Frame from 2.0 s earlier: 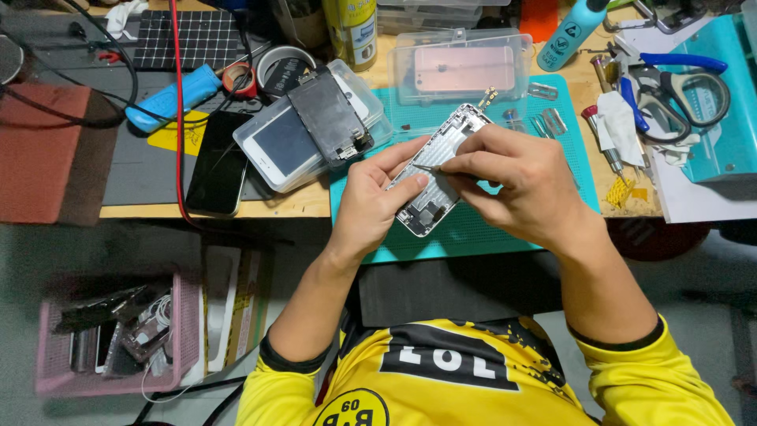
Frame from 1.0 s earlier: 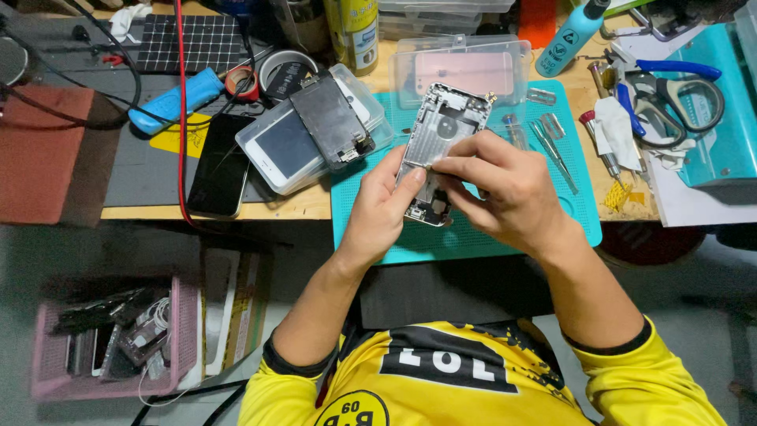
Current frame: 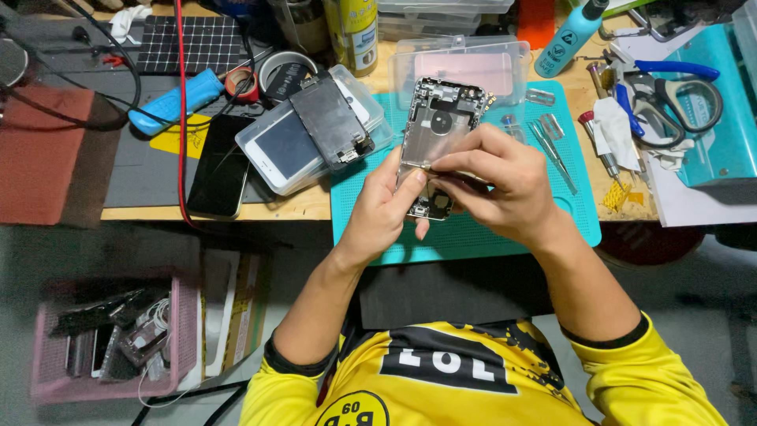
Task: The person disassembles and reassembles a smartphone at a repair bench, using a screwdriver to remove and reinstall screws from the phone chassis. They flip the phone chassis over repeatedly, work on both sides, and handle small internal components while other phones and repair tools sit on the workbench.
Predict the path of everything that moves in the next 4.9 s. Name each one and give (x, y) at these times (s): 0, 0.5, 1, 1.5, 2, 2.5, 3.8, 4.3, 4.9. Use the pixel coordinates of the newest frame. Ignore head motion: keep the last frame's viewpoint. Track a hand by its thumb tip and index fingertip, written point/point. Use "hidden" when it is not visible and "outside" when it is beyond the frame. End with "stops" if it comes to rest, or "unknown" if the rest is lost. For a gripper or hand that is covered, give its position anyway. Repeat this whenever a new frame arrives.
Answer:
open smartphone chassis: (440, 148) (440, 148) (441, 141) (455, 132) (449, 137) (452, 136) (361, 111) (394, 140) (431, 150)
slim metal tweezers: (447, 175) (451, 170) (451, 162) (463, 157) (460, 159) (460, 162) (541, 102) (511, 133) (542, 120)
phone logic board: (485, 107) (485, 107) (485, 107) (485, 107) (485, 107) (485, 107) (485, 107) (485, 135) (511, 106)
left hand: (424, 171)/(439, 148) (423, 173)/(435, 144) (429, 166)/(441, 147) (442, 155)/(454, 128) (439, 160)/(451, 134) (441, 171)/(446, 130) (365, 129)/(375, 111) (404, 156)/(392, 124) (438, 160)/(439, 139)
right hand: (440, 182)/(441, 161) (441, 171)/(446, 150) (442, 159)/(448, 149) (456, 166)/(463, 146) (450, 166)/(457, 140) (453, 170)/(462, 150) (529, 104)/(538, 101) (492, 154)/(518, 147) (505, 137)/(526, 130)

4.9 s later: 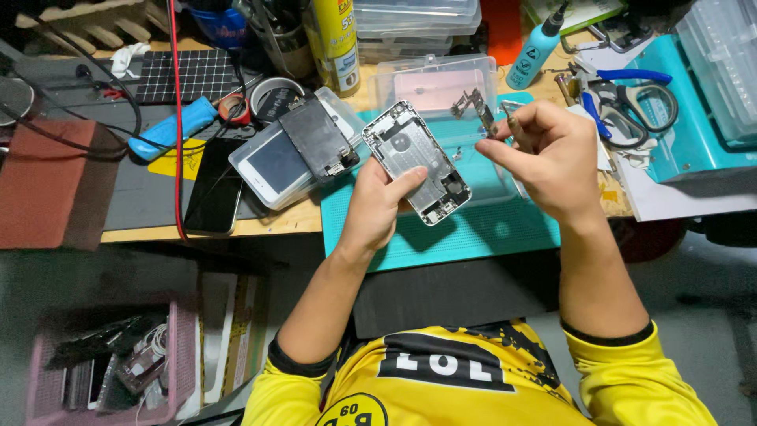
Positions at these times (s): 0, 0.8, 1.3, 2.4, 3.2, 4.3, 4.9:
slim metal tweezers: (517, 128) (468, 157) (463, 161) (454, 164) (440, 169) (446, 164) (476, 155)
phone logic board: (484, 116) (448, 134) (440, 141) (430, 147) (415, 141) (414, 143) (411, 147)
left hand: (423, 171)/(423, 151) (432, 166)/(437, 160) (431, 166)/(438, 163) (425, 172)/(434, 169) (400, 154)/(423, 167) (390, 152)/(421, 165) (371, 146)/(404, 153)
right hand: (484, 146)/(503, 139) (444, 151)/(462, 130) (440, 159)/(456, 140) (436, 164)/(448, 149) (429, 165)/(431, 143) (430, 162)/(433, 140) (452, 178)/(449, 150)

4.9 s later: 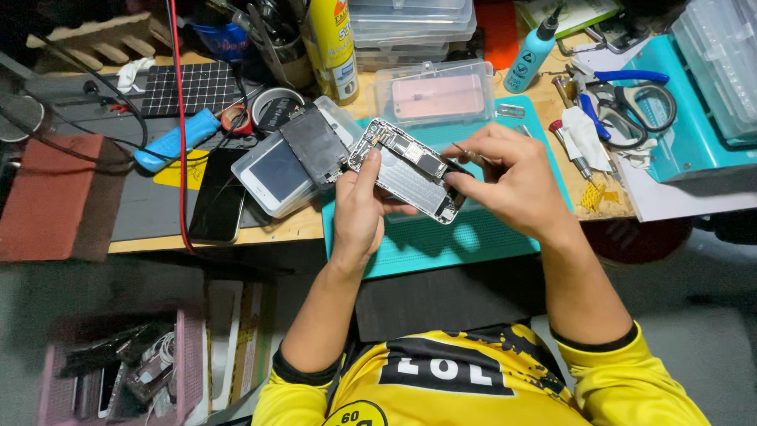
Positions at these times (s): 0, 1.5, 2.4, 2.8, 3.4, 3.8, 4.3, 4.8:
open smartphone chassis: (408, 170) (399, 178) (395, 173) (409, 178) (421, 194) stops
slim metal tweezers: (475, 159) (467, 158) (461, 167) (464, 162) (469, 158) stops
phone logic board: (410, 153) (402, 158) (403, 156) (419, 157) (434, 170) stops
left hand: (372, 152)/(404, 158) (414, 176)/(420, 152) (410, 170)/(410, 161) (424, 179)/(424, 174) (421, 176)/(421, 164) (401, 170)/(408, 165) (397, 169)/(405, 170) (396, 169)/(403, 170)
right hand: (452, 182)/(449, 154) (449, 167)/(451, 174) (444, 174)/(440, 169) stops

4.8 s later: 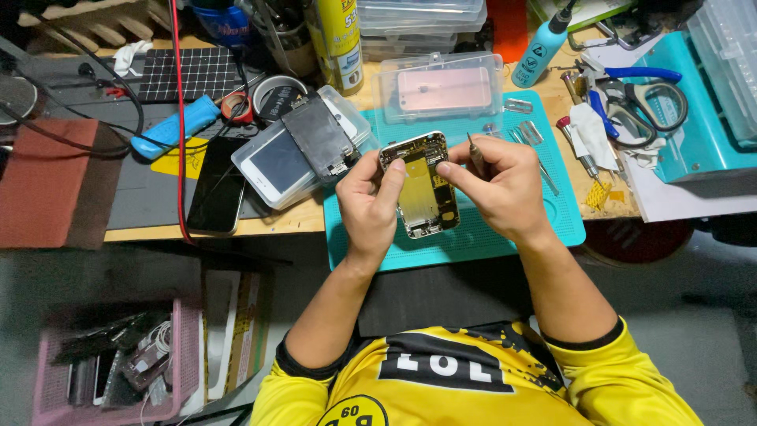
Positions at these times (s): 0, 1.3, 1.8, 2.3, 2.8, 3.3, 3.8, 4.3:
open smartphone chassis: (420, 185) (434, 186) stops
slim metal tweezers: (477, 157) (489, 145) (488, 146) (485, 150) (486, 152) (481, 152) (485, 148) (487, 148)
phone logic board: (436, 166) (448, 181) (447, 183) (447, 188) (447, 191) (445, 198) stops
left hand: (399, 163)/(406, 164) (433, 181)/(439, 168) (434, 179)/(430, 173) (434, 185)/(436, 172) (433, 185)/(433, 175) (430, 186)/(433, 166) (431, 186)/(433, 176) (433, 189)/(432, 181)
right hand: (442, 168)/(447, 165) (440, 164)/(437, 153) (437, 165)/(439, 153) (436, 167)/(435, 157) (436, 169)/(435, 156) (429, 177)/(431, 159) stops

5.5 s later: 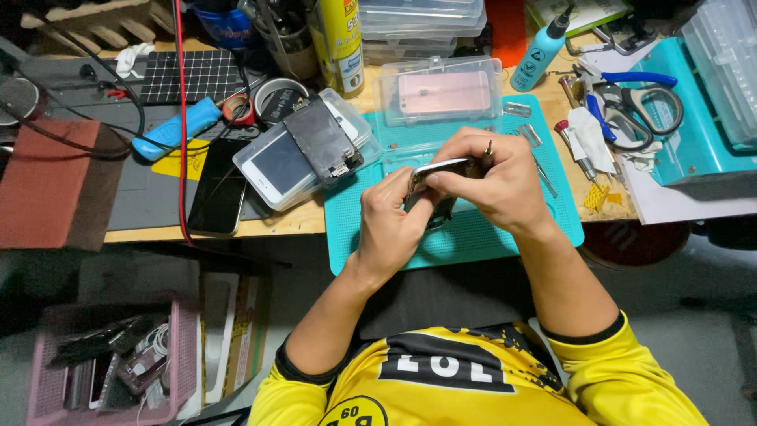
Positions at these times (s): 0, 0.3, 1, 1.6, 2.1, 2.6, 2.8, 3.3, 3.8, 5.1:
open smartphone chassis: (438, 193) (435, 193) (420, 180) (421, 179) (420, 182) (419, 185) (418, 185) (417, 181) stops
slim metal tweezers: (487, 156) (486, 157) (487, 154) (488, 161) (486, 163) (487, 169) (485, 172) (490, 171) (486, 173) (493, 169)
phone logic board: (447, 200) (446, 201) (437, 163) (437, 164) (436, 167) (434, 169) (434, 170) (434, 167) (432, 167) (441, 165)
left hand: (432, 191)/(432, 183) (434, 191)/(432, 183) (414, 170)/(412, 150) (396, 159)/(396, 149) (393, 160)/(395, 151) (392, 162)/(394, 152) (390, 164)/(392, 154) (385, 161)/(394, 154) (389, 161)/(395, 153) (393, 174)/(392, 151)

